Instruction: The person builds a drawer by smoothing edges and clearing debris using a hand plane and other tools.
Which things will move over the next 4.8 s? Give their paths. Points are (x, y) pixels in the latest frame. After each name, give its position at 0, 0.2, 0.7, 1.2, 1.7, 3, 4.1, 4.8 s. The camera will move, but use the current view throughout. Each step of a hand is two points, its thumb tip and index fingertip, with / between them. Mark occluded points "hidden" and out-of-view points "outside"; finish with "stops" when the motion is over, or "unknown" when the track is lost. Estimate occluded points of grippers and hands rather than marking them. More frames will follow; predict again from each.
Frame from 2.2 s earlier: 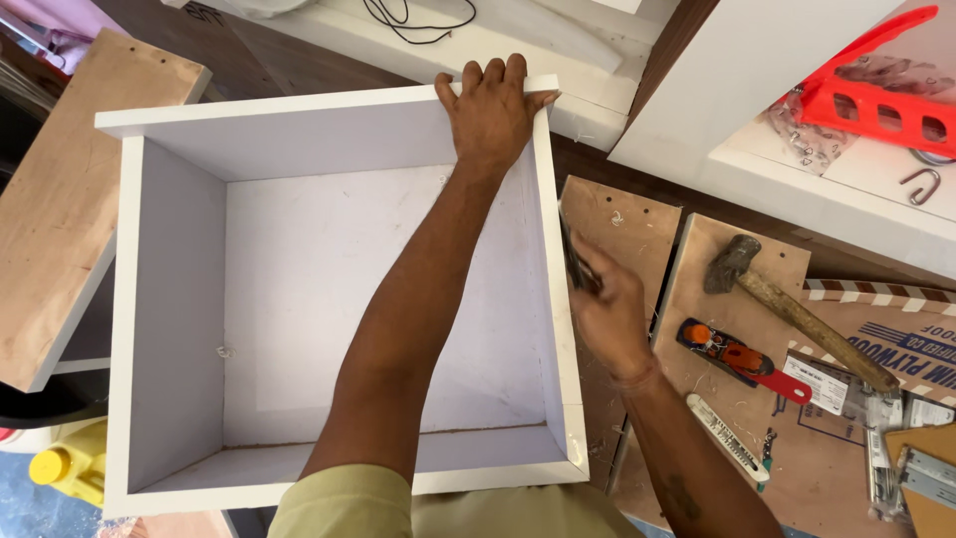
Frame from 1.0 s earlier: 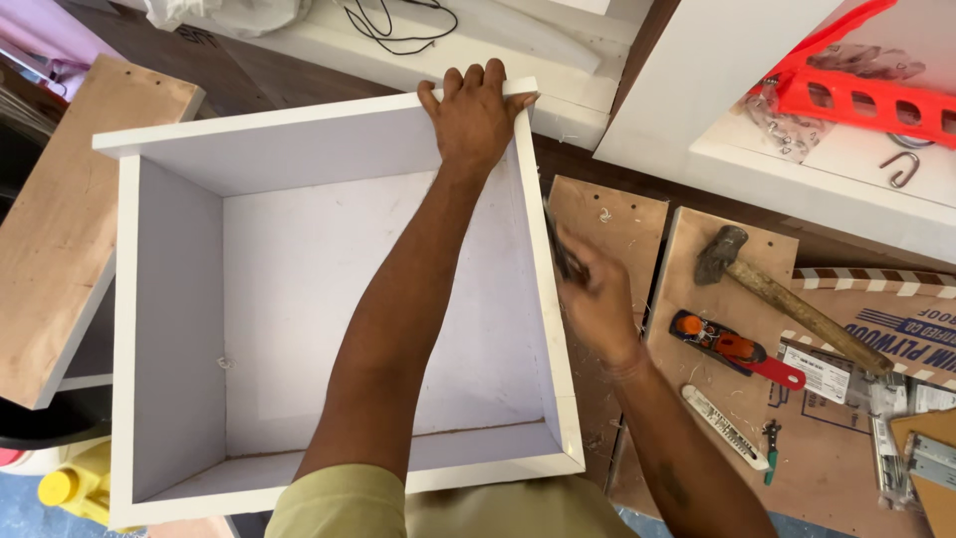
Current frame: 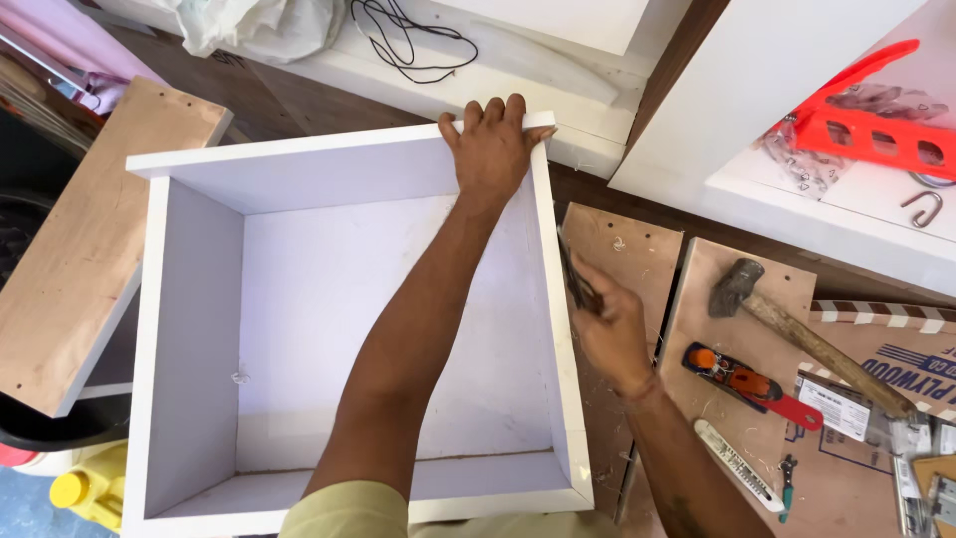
large white drawer: (356, 323) (362, 326) (358, 326) (349, 320) (351, 328) (362, 334) (375, 327) (364, 340)
slotted steel plane blade: (577, 278) (570, 208) (563, 195) (668, 327) (735, 451) (645, 499) (607, 531) outside
left hand: (548, 127)/(511, 112) (545, 124)/(517, 117) (536, 119)/(515, 119) (499, 167)/(540, 164) (565, 349)/(574, 345) (578, 262)/(537, 208) (597, 213)/(548, 151) (606, 358)/(560, 282)
right hand: (567, 288)/(568, 239) (552, 224)/(561, 178) (555, 220)/(557, 174) (664, 347)/(674, 283) (726, 462)/(744, 393) (710, 499)/(694, 412) outside/(676, 471) outside/(710, 495)

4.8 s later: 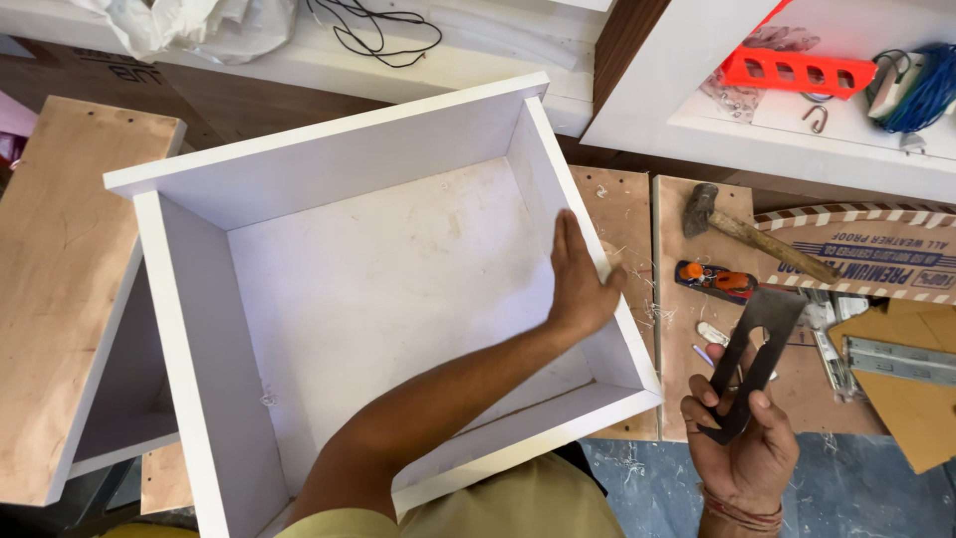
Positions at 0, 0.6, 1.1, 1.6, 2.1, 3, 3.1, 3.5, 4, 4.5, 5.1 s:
large white drawer: (388, 314) (369, 313) (379, 314) (374, 319) (374, 319) (374, 319) (374, 319) (351, 307) stops
slotted steel plane blade: (750, 365) (757, 337) (709, 352) (666, 385) stops
red and orange hand plane: (720, 281) (720, 281) (720, 281) (720, 281) (712, 270) (744, 451) (763, 467) (651, 372) (621, 313) (654, 401) (643, 382)
left hand: (620, 268)/(564, 213) (610, 303)/(557, 239) (626, 376)/(633, 370) outside (875, 537)/(915, 499) (672, 334)/(674, 335) (585, 309)/(591, 316) (541, 196)/(526, 172) (538, 198)/(531, 172) (530, 201)/(527, 174) (531, 204)/(526, 179)
right hand: (761, 396)/(742, 339) (783, 354)/(750, 298) (706, 384)/(699, 345) (694, 372)/(687, 351) (702, 295)/(705, 250) (778, 432)/(714, 389) (798, 449)/(740, 395) (651, 360)/(647, 311) (615, 296)/(614, 260) (651, 392)/(645, 348) (644, 379)/(640, 339)

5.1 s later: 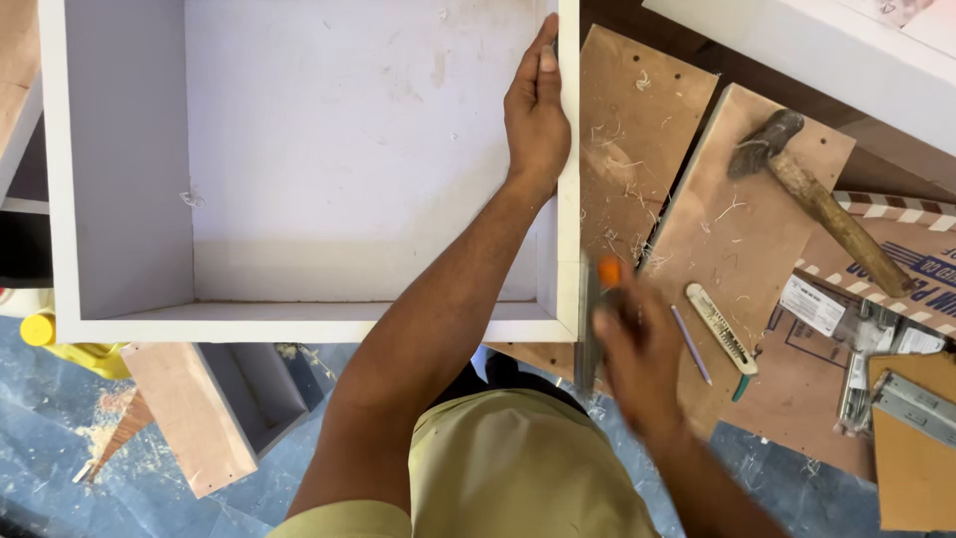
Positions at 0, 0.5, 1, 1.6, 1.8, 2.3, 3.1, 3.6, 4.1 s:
red and orange hand plane: (597, 323) (595, 368) (601, 224) (603, 198) (599, 383) (614, 285) (595, 365) (601, 184) (599, 154)
right hand: (598, 319)/(617, 275) (597, 353)/(623, 301) (600, 216)/(618, 170) (599, 176)/(624, 128) (596, 354)/(620, 297) (604, 270)/(625, 228) (596, 343)/(619, 286) (596, 169)/(625, 111) (595, 123)/(616, 74)

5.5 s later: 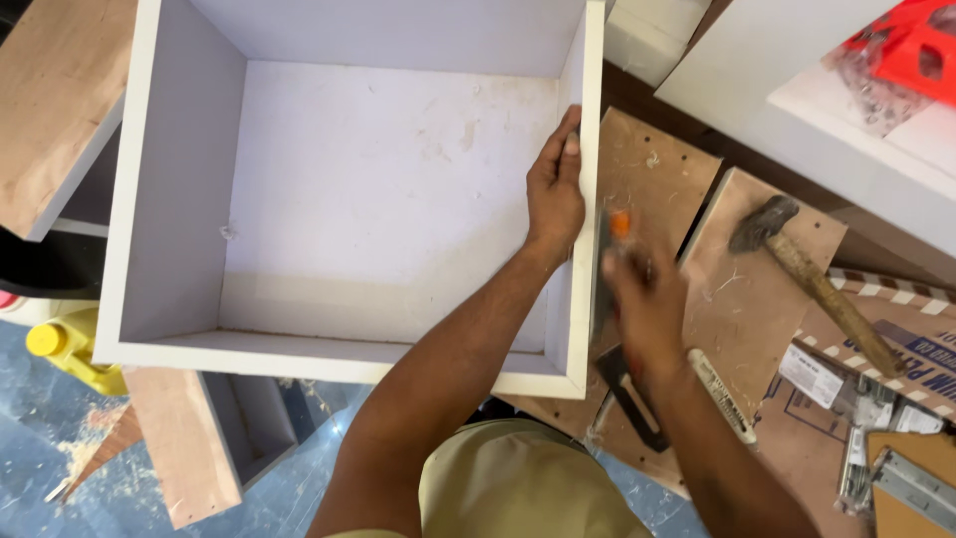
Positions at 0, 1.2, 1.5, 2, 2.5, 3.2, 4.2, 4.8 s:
large white drawer: (358, 188) (379, 205) (358, 211) (358, 211) (358, 211) (358, 211) (338, 206) (332, 196)
slotted steel plane blade: (630, 398) (630, 398) (630, 398) (630, 398) (630, 398) (630, 398) (628, 403) (635, 371)
red and orange hand plane: (612, 281) (772, 402) (773, 364) (766, 354) (737, 420) (743, 291) (701, 314) (701, 314)
left hand: (574, 139)/(577, 107) (571, 417)/(571, 409) (564, 301)/(580, 298) (575, 222)/(581, 213) (768, 466)/(756, 346) (509, 406)/(499, 381) (451, 397)/(432, 369) (481, 400)/(471, 369)
right hand: (608, 261)/(622, 234) (760, 390)/(798, 358) (739, 355)/(785, 310) (740, 345)/(777, 302) (771, 390)/(729, 353) (728, 302)/(759, 271) (600, 421)/(602, 388) (611, 405)/(625, 382)

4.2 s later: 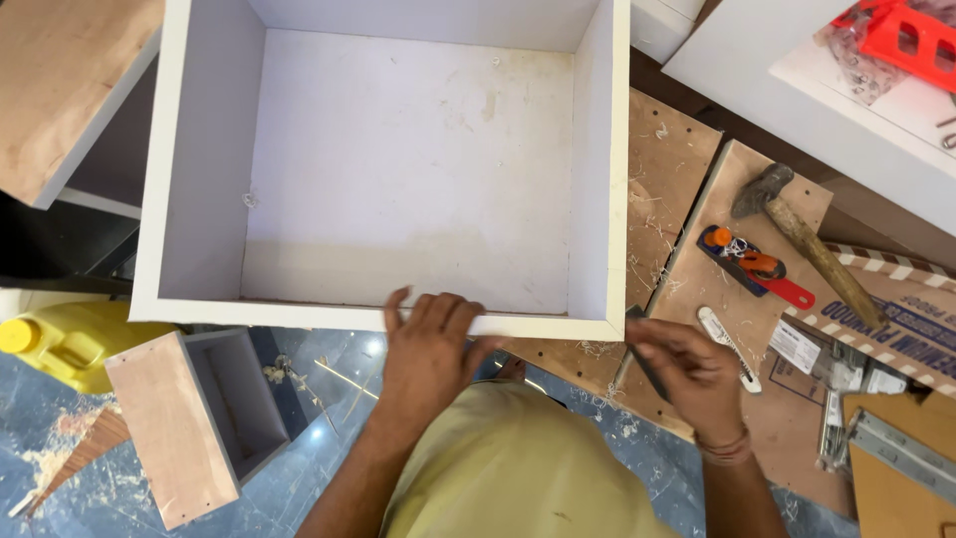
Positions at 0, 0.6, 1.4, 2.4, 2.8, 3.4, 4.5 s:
large white drawer: (391, 152) (380, 148) (366, 143) (378, 166) (405, 176) (386, 175) (376, 211)
slotted steel plane blade: (648, 353) (640, 332) (652, 332) (570, 213) (579, 283) (397, 376) (422, 214)
left hand: (496, 339)/(476, 313) (520, 345)/(510, 316) (474, 329)/(477, 295) (333, 296)/(255, 325) (308, 296)/(238, 294) (225, 186)/(177, 144) (461, 361)/(455, 346)
right hand: (635, 356)/(636, 325) (627, 362)/(640, 339) (642, 346)/(664, 328) (597, 200)/(552, 186) (607, 257)/(572, 258) (446, 364)/(415, 339) (463, 218)/(416, 171)

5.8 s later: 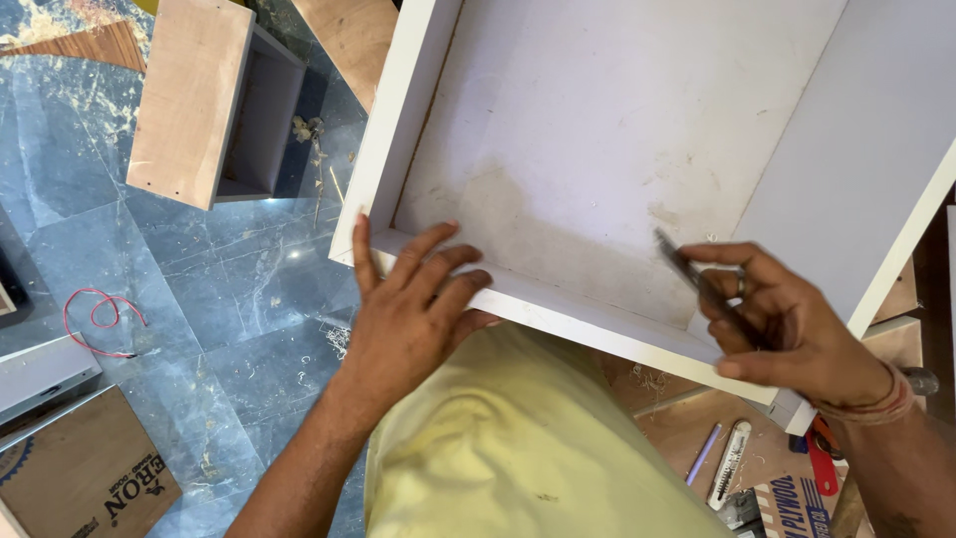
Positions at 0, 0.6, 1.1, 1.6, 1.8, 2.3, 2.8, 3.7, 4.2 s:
large white drawer: (645, 164) (650, 150) (662, 143) (656, 137) (643, 139) (634, 132) (642, 144) (641, 146) (637, 118)
slotted steel plane blade: (714, 296) (673, 340) (685, 337) (652, 325) (661, 337) (638, 322) (639, 338) (612, 326) (668, 366)
left hand: (497, 319)/(478, 285) (456, 288)/(314, 193) (459, 275)/(374, 188) (464, 279)/(374, 196) (474, 290)/(367, 201) (464, 285)/(358, 207) (468, 292)/(360, 211) (474, 297)/(360, 214) (478, 306)/(366, 223)
right hand: (737, 365)/(699, 258) (727, 373)/(660, 334) (747, 367)/(665, 326) (719, 342)/(638, 307) (739, 366)/(659, 329) (700, 354)/(639, 326) (681, 355)/(613, 320) (644, 344)/(578, 309) (723, 361)/(651, 335)

